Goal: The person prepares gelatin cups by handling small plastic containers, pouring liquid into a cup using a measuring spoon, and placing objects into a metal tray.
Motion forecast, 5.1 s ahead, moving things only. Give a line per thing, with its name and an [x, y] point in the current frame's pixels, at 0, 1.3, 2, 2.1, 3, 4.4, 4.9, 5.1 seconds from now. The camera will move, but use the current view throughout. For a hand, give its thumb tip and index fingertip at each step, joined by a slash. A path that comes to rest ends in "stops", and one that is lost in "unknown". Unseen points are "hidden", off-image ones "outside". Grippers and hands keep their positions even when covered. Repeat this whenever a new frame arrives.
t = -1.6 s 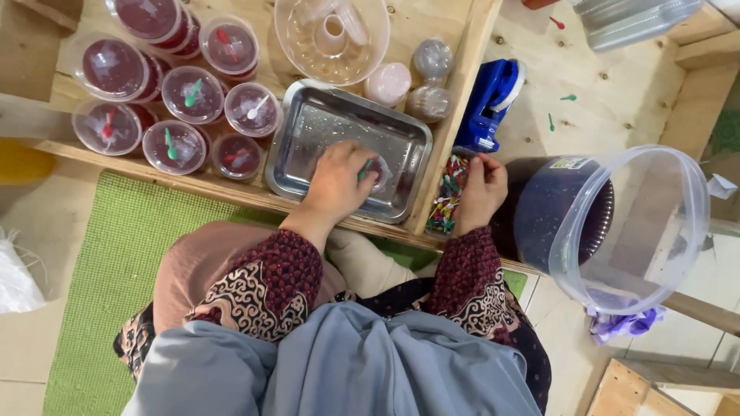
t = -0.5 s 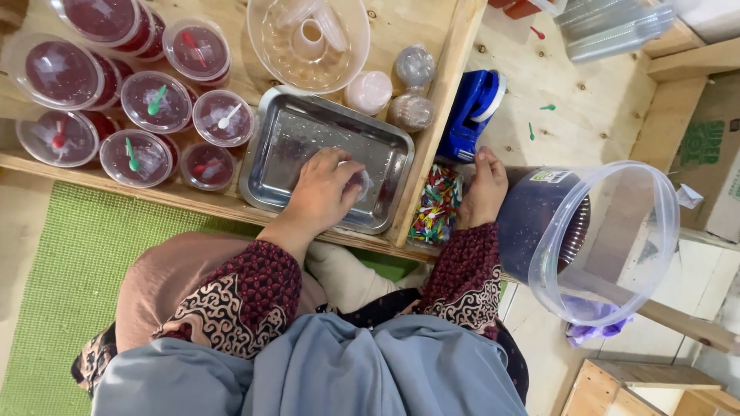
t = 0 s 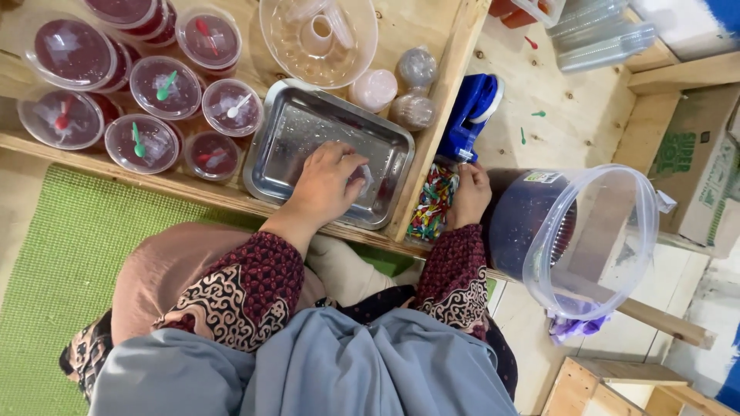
piece of clear tape: [465, 163] [466, 171] [358, 178] [357, 178] hidden hidden hidden hidden
left hand: [361, 183]/[364, 161] [341, 183]/[336, 160] [342, 186]/[341, 167] [342, 185]/[342, 167] [341, 184]/[343, 164] [338, 183]/[345, 169] stops
right hand: [465, 164]/[461, 165] [464, 175]/[464, 175] [358, 184]/[356, 181] [356, 183]/[356, 180] [353, 180]/[357, 180] [356, 183]/[363, 181] stops

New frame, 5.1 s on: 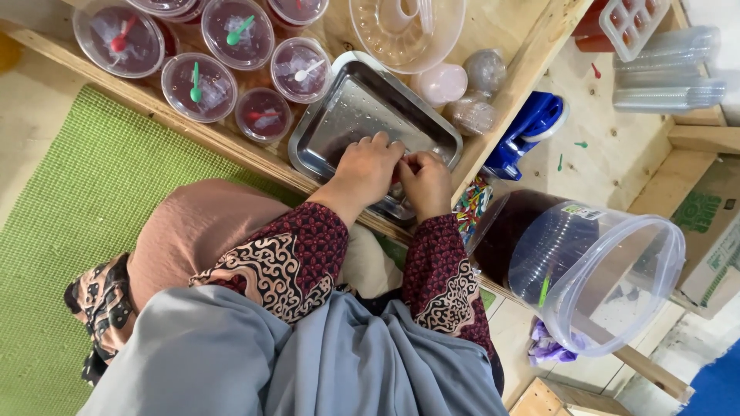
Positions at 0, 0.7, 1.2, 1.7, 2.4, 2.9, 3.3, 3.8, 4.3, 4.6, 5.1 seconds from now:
left hand: [388, 165]/[397, 153] [387, 166]/[397, 154] [386, 164]/[396, 154] [387, 165]/[397, 154] [386, 163]/[397, 155] [387, 164]/[400, 154] [388, 165]/[400, 153] [389, 166]/[396, 152] [393, 177]/[396, 153] [410, 164]/[416, 149] [409, 159]/[406, 156]
right hand: [399, 167]/[405, 166] [398, 168]/[404, 167] [400, 167]/[405, 169] [401, 168]/[405, 170] [406, 167]/[409, 166] [416, 166]/[418, 162] [419, 166]/[416, 161] [421, 168]/[416, 162] [424, 165]/[421, 160] [415, 172]/[413, 168] [414, 172]/[416, 161]

